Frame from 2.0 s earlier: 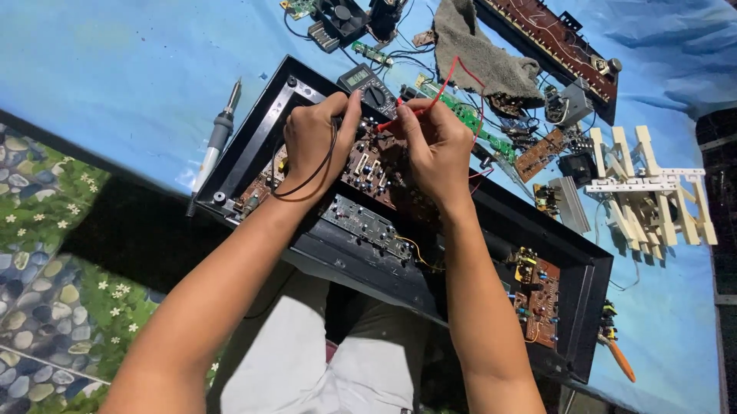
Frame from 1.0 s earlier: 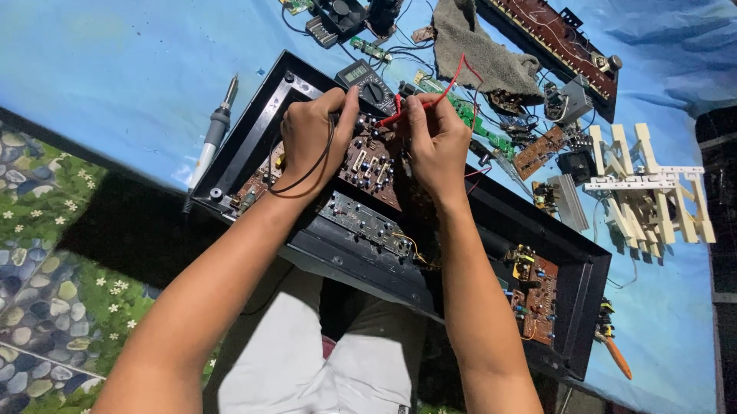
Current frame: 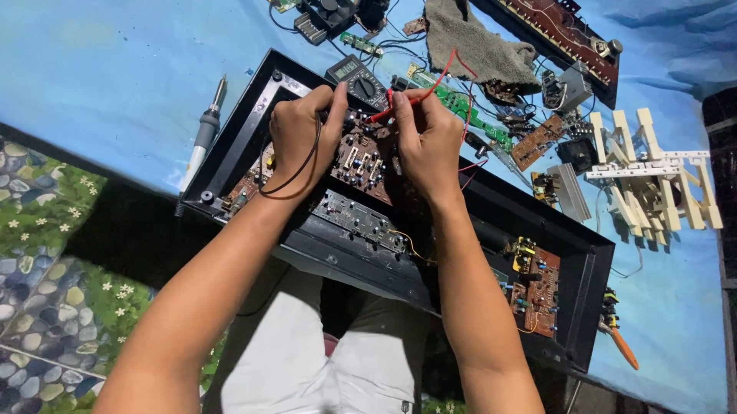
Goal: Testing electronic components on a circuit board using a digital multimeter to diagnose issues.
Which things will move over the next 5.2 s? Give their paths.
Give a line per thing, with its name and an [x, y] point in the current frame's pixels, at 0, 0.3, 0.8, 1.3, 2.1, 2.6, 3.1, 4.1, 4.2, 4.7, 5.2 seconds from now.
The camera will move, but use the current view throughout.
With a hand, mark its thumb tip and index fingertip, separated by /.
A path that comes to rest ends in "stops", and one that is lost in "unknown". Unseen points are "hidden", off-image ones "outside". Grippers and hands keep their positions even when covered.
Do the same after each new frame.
red multimeter probe: [389, 112] [395, 110] [385, 115] [379, 122] [374, 126] [371, 134] [369, 136] [363, 145] stops
black multimeter probe: [325, 114] [322, 114] [324, 112] [311, 131] [311, 144] [303, 148] [300, 151] [309, 168] [308, 168] [321, 191] [296, 187]
left hand: [342, 83]/[332, 123] [338, 77]/[333, 123] [341, 78]/[333, 123] [328, 97]/[322, 144] [328, 113]/[322, 154] [315, 114]/[315, 157] [312, 116]/[310, 161] [328, 135]/[318, 174] [328, 137]/[319, 176] [337, 151]/[326, 189] [311, 142]/[305, 184]
right hand: [397, 95]/[393, 102] [407, 89]/[396, 99] [389, 96]/[387, 104] [378, 107]/[380, 113] [374, 110]/[374, 117] [373, 117]/[373, 123] [373, 118]/[371, 123] [362, 131]/[364, 137] stops

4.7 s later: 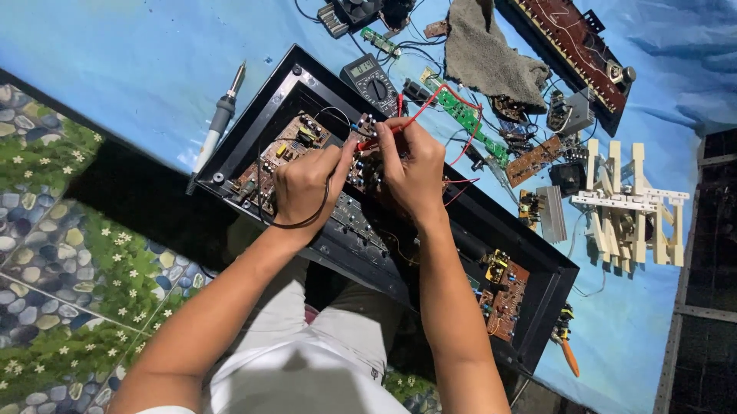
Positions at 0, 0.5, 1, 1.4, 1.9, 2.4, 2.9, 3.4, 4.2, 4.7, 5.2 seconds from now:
red multimeter probe: [375, 140] [377, 138] [364, 150] [363, 153] [369, 159] [366, 159] [367, 158] [366, 161] [369, 160] [385, 152] [393, 143]
black multimeter probe: [330, 177] [307, 172] [308, 170] [309, 172] [315, 178] [319, 185] [320, 186] [319, 187] [329, 173] [327, 168] [330, 144]
left hand: [352, 140]/[335, 175] [328, 130]/[316, 170] [330, 135]/[318, 174] [335, 137]/[321, 174] [339, 146]/[326, 180] [339, 152]/[328, 187] [340, 153]/[327, 189] [341, 149]/[331, 186] [345, 143]/[332, 179] [348, 135]/[336, 173] [349, 117]/[341, 147]
right hand: [380, 125]/[380, 131] [383, 125]/[382, 133] [367, 137]/[367, 141] [370, 138]/[370, 142] [373, 141]/[373, 147] [368, 145]/[369, 150] [368, 146]/[368, 149] [370, 146]/[373, 149] [369, 144]/[372, 150] [393, 135]/[393, 145] [401, 129]/[402, 131]

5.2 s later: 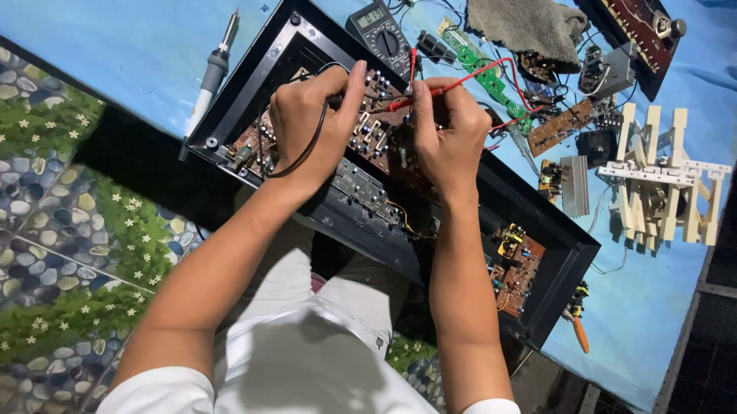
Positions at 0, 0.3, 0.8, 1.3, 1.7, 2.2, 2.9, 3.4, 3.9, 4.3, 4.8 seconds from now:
black multimeter probe: [335, 101] [344, 108] [360, 123] [368, 131] [366, 134] [362, 124] [362, 109] [364, 108] [371, 108] stops
left hand: [358, 69]/[348, 105] [368, 79]/[358, 112] [378, 89]/[368, 114] [381, 95]/[367, 119] [381, 97]/[366, 124] [380, 93]/[366, 120] [382, 80]/[372, 97] [384, 78]/[375, 102] [387, 77]/[372, 107] stops
right hand: [418, 85]/[420, 87] [411, 88]/[413, 88] [407, 91]/[410, 94] [405, 92]/[409, 93] [410, 91]/[413, 93] [405, 94]/[409, 97] [413, 91]/[416, 92] stops

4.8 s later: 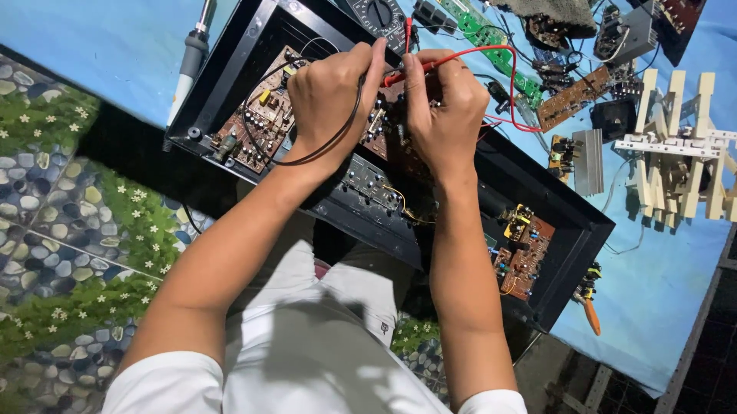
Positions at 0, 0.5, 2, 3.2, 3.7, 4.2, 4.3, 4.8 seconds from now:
red multimeter probe: [402, 76] [404, 77] [420, 68] stops
black multimeter probe: [363, 79] [360, 81] [360, 71] [360, 69] [359, 60] [368, 68] stops
left hand: [377, 44]/[360, 81] [376, 41]/[359, 80] [380, 39]/[362, 71] [382, 36]/[362, 68] [380, 32]/[375, 43] [393, 41]/[378, 61] [393, 41]/[381, 57] [395, 42]/[383, 56]
right hand: [410, 59]/[414, 62] [415, 58]/[417, 63] [430, 53]/[434, 53] stops

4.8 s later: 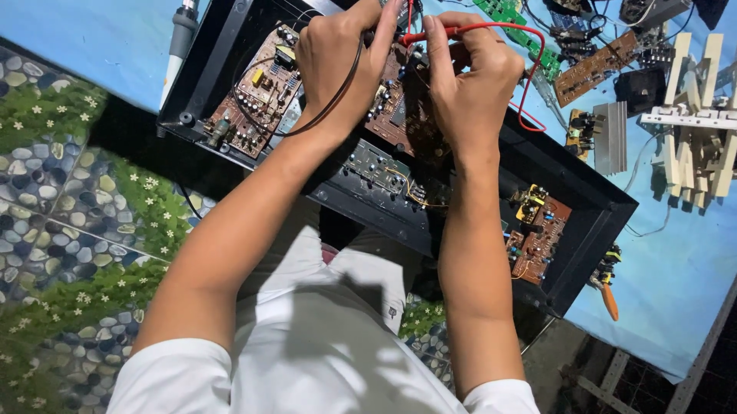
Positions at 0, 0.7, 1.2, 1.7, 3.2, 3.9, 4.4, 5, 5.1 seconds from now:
red multimeter probe: [423, 37] [418, 51] [410, 58] [400, 67] [421, 46] [426, 42] [424, 42] [399, 58] [398, 57]
black multimeter probe: [367, 38] [347, 47] [349, 55] [343, 74] [391, 44] [399, 36] [396, 37] [379, 48] [381, 45]
left hand: [394, 5]/[383, 24] [375, 12]/[364, 41] [378, 19]/[361, 52] [370, 39]/[355, 67] [393, 21]/[387, 10] [404, 19]/[395, 16] [398, 26]/[391, 16] [390, 22]/[371, 35] [390, 24]/[369, 44]
right hand: [431, 19]/[436, 18] [428, 26]/[433, 34] [419, 31]/[421, 39] [403, 41]/[409, 49] [403, 37]/[410, 46] [407, 31]/[412, 40] [404, 29]/[411, 38] [404, 32]/[406, 36] [403, 34]/[405, 40]

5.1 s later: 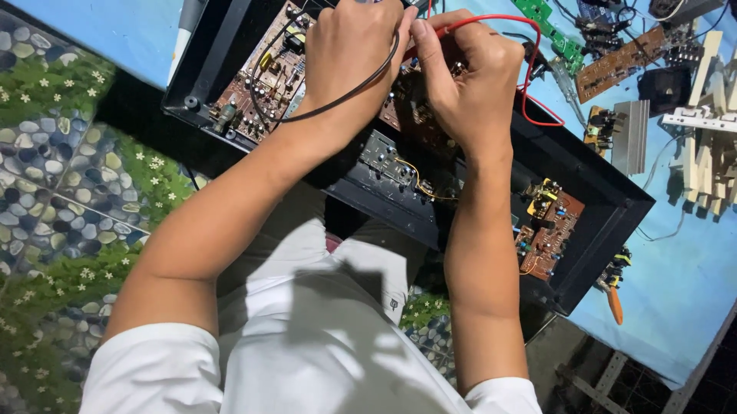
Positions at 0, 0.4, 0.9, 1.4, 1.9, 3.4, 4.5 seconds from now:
red multimeter probe: [415, 49] [411, 54] [414, 49] [413, 52] [415, 52] [387, 62] [376, 62]
black multimeter probe: [396, 37] [392, 38] [392, 32] [395, 29] [399, 36] [326, 80] [306, 77]
left hand: [407, 15]/[385, 35] [405, 14]/[383, 33] [408, 10]/[380, 39] [410, 9]/[386, 32] [411, 12]/[387, 32] [347, 37]/[334, 73] [330, 30]/[319, 76]
right hand: [421, 25]/[423, 31] [419, 25]/[418, 31] [424, 24]/[426, 30] [423, 23]/[425, 28] [420, 19]/[425, 26] [392, 37]/[395, 39] [384, 37]/[392, 44]

